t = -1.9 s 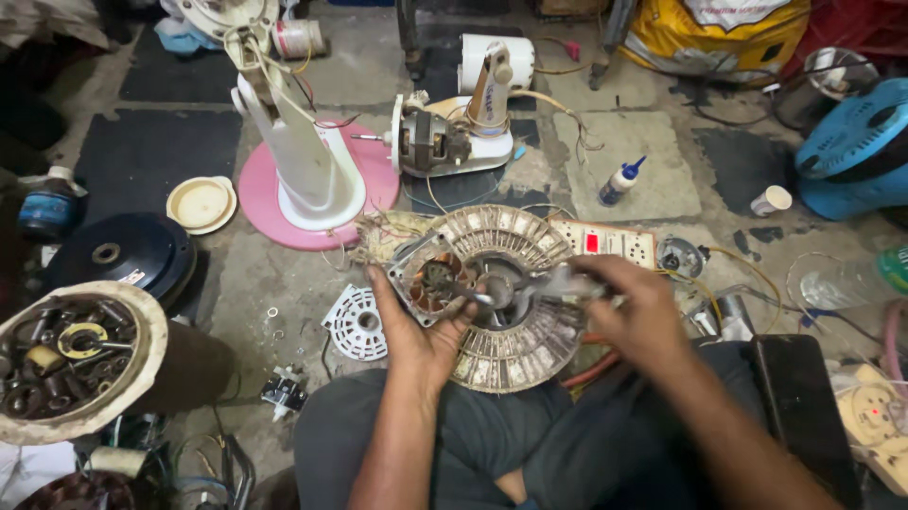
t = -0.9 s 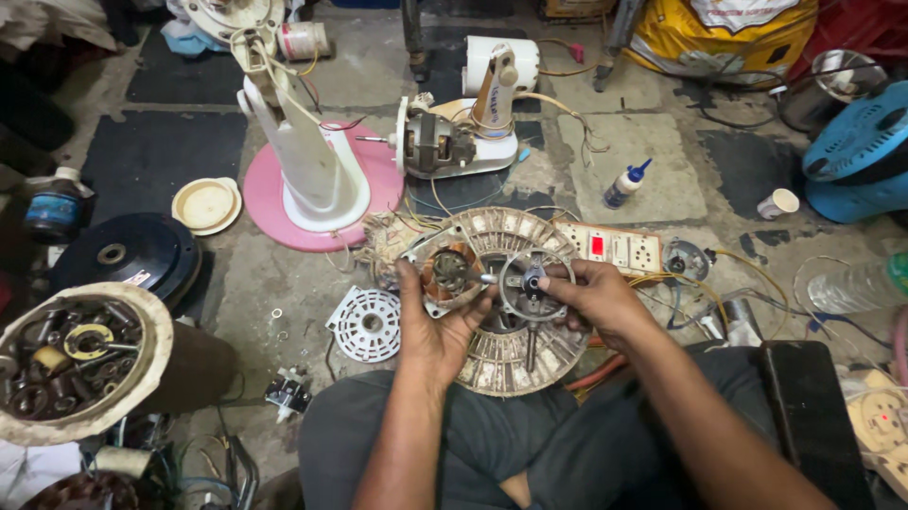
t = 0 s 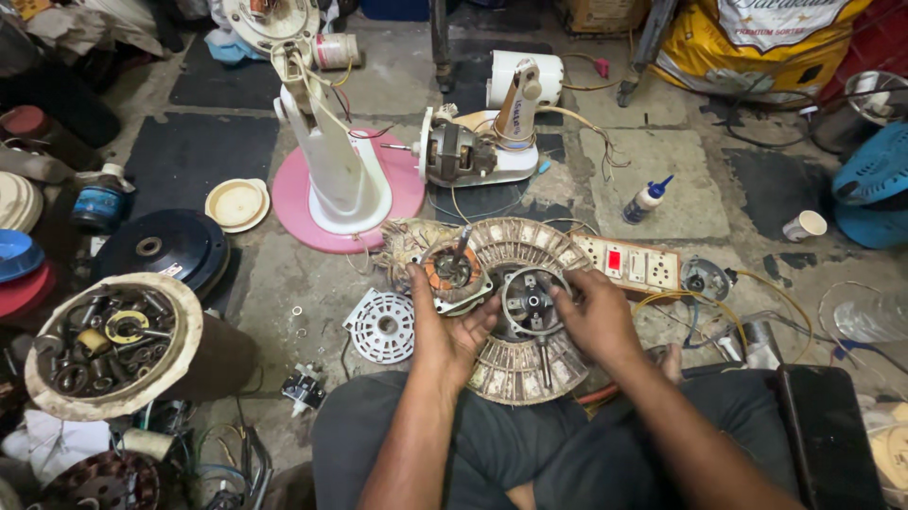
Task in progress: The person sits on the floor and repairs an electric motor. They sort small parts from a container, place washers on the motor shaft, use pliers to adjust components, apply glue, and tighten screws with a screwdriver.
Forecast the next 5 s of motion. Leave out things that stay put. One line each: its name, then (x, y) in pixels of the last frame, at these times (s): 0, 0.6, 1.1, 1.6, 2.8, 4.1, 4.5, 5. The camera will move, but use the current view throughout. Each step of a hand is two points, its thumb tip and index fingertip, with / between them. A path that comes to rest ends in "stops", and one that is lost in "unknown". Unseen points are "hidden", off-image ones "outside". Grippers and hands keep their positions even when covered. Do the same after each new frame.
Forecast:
motor stator with copper windings and shaft: (454, 273) (451, 276) (470, 284) (530, 231) (509, 283) (516, 275) stops
round metal motor end cover: (535, 300) (520, 308) (517, 310) (514, 312) (426, 319) (465, 352) (462, 349) (518, 332)
left hand: (408, 272)/(470, 270) (405, 277)/(475, 291) (424, 279)/(458, 306) (502, 315)/(486, 310) (407, 327)/(393, 312) (468, 343)/(465, 342) (466, 345)/(456, 332) (517, 369)/(505, 333)
right hand: (553, 292)/(568, 273) (535, 284)/(538, 253) (469, 329)/(475, 246) (521, 262)/(541, 194) (513, 326)/(516, 243) (609, 346)/(607, 333) (717, 357)/(713, 340) (795, 492)/(807, 508)

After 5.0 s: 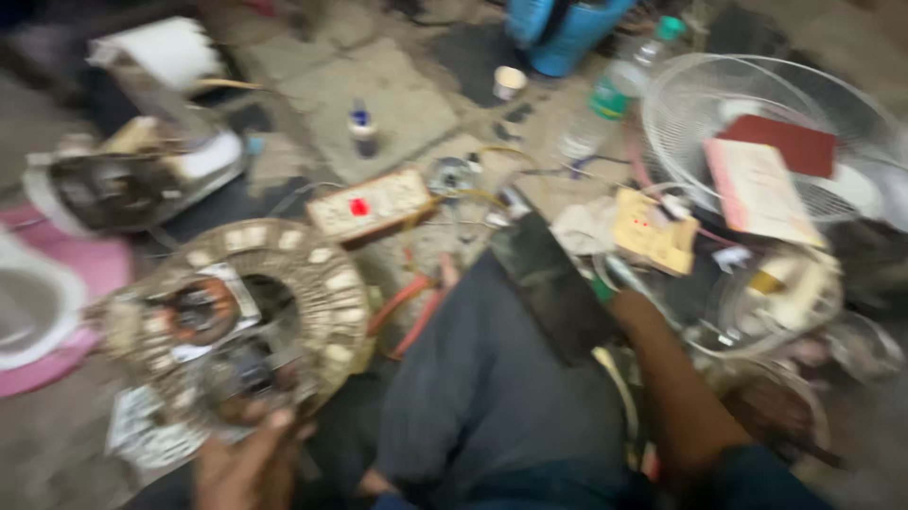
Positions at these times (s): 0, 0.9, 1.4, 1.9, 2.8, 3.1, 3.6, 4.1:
round metal motor end cover: (253, 380) (331, 336) (330, 340) (326, 344) (317, 345) (277, 406) (247, 422) (249, 417)
long yellow screwdriver with green handle: (602, 290) (555, 291) (495, 291) (468, 309) (401, 455) (486, 356) (517, 283) (472, 294)
left hand: (286, 408)/(259, 380) (349, 353)/(340, 336) (341, 353)/(332, 338) (331, 356)/(318, 338) (325, 363)/(308, 347) (266, 430)/(264, 396) (181, 455)/(240, 395) (190, 448)/(232, 395)
right hand: (601, 313)/(615, 319) (513, 288)/(506, 295) (595, 258)/(579, 254) (610, 273)/(552, 272) (501, 506)/(460, 450) (580, 342)/(581, 278) (603, 237)/(600, 217) (559, 261)/(553, 244)

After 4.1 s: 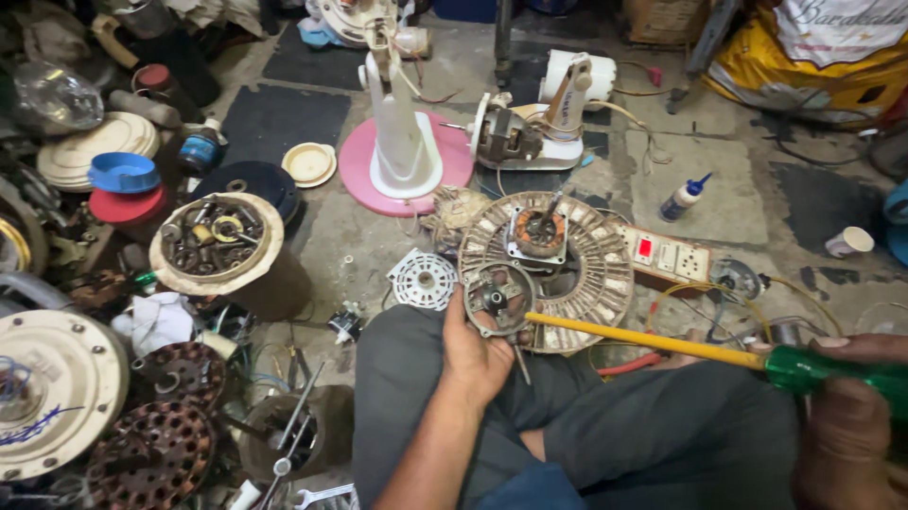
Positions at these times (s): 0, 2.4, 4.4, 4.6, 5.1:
round metal motor end cover: (498, 299) (535, 298) (534, 312) stops
long yellow screwdriver with green handle: (709, 351) (739, 370) hidden (736, 372) (730, 375)
left hand: (456, 288)/(499, 277) (488, 297)/(522, 291) (497, 297)/(529, 291) (505, 296)/(537, 292) (504, 295)/(536, 290)
right hand: (841, 384)/(841, 367) (868, 426)/(836, 391) unknown

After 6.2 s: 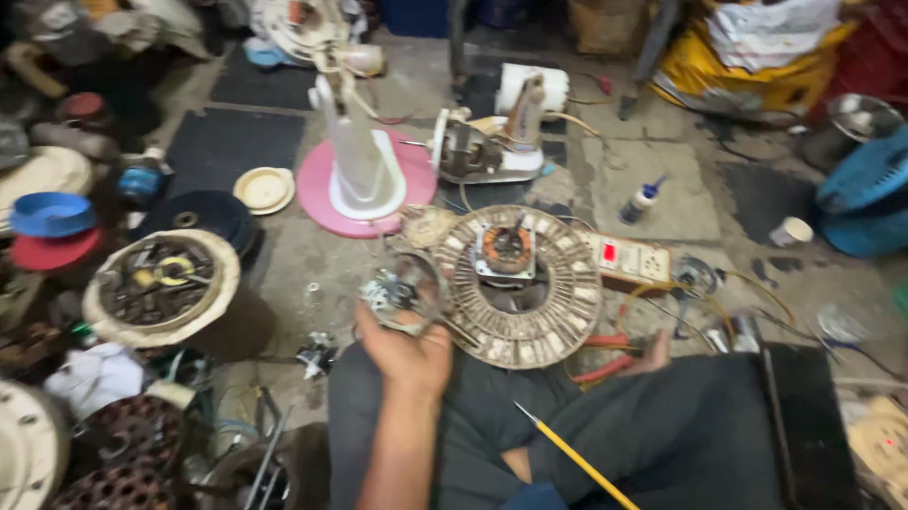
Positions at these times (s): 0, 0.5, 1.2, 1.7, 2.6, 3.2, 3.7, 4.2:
round metal motor end cover: (404, 295) (416, 267) hidden hidden (447, 283) stops
small white bottle with blue nozzle: (640, 203) (640, 203) (640, 203) (656, 190) (487, 268) (473, 280) (471, 280) (519, 275)
left hand: (364, 296)/(396, 268) (368, 265)/(415, 248) unknown
right hand: (775, 481)/(757, 445) (844, 388)/(845, 363) (641, 243)/(665, 215) (627, 207)/(648, 198) (522, 302)/(502, 250) (513, 304)/(486, 259) (513, 305)/(483, 261) (533, 305)/(535, 248)

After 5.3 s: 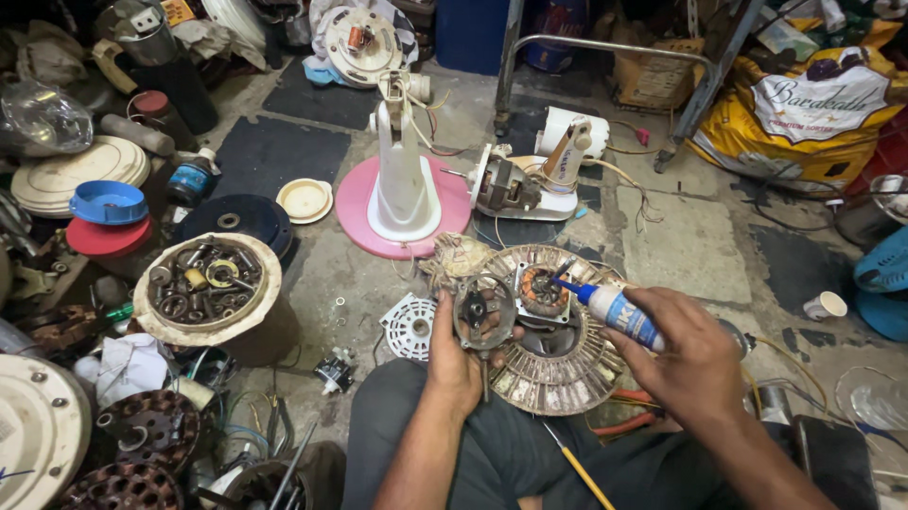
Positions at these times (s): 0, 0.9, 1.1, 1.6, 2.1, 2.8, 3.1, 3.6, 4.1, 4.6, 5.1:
round metal motor end cover: (482, 312) (480, 312) (479, 313) (480, 311) (471, 291) (510, 270) (564, 253) (585, 252) (574, 253) (565, 266) (568, 266)
small white bottle with blue nozzle: (619, 312) (624, 312) (619, 317) (698, 288) (648, 243) (655, 254) stops
left hand: (437, 293)/(491, 295) (435, 294)/(490, 295) (435, 295)/(489, 294) (435, 295)/(478, 290) (455, 299)/(471, 282) (544, 297)/(478, 243) (602, 282)/(526, 208) (615, 281)/(551, 208) (609, 284)/(544, 221) (589, 305)/(541, 226) (591, 304)/(538, 231)
right hand: (610, 333)/(629, 293) (611, 336)/(634, 295) (607, 335)/(631, 294) (702, 288)/(705, 287) (634, 245)/(659, 228) (668, 238)/(691, 227) (816, 264)/(824, 245) unknown

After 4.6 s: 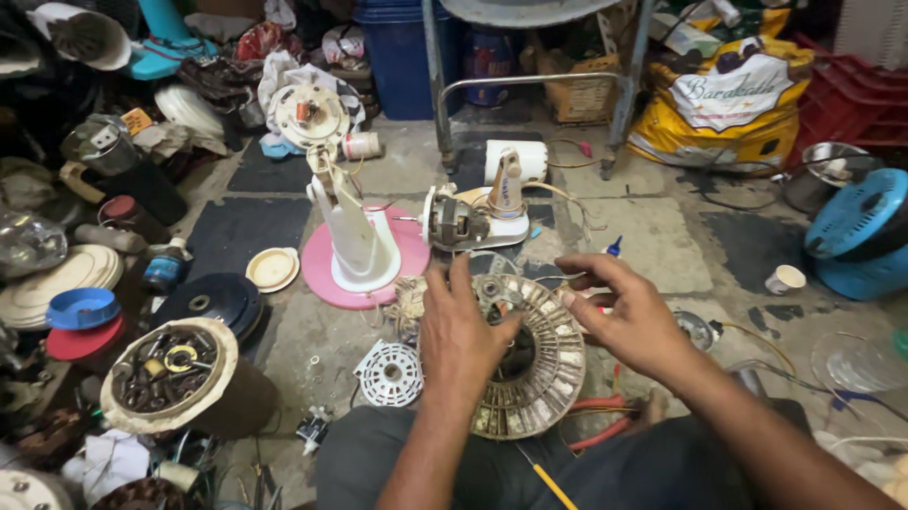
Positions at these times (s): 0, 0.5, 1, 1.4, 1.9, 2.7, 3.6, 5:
round metal motor end cover: (491, 288) (495, 287) (493, 287) (493, 286) (487, 286) (483, 308) (483, 311) (490, 305)
left hand: (520, 319)/(462, 256) (520, 318)/(460, 260) (526, 320)/(466, 260) (526, 321)/(466, 261) (499, 319)/(461, 267) (462, 349)/(467, 287) (464, 347)/(470, 287) (499, 326)/(459, 295)
right hand: (568, 298)/(561, 265) (515, 296)/(512, 268) (509, 282)/(508, 259) (507, 285)/(499, 261) (496, 273)/(490, 257) (493, 348)/(483, 277) (493, 347)/(489, 275) (516, 333)/(518, 284)

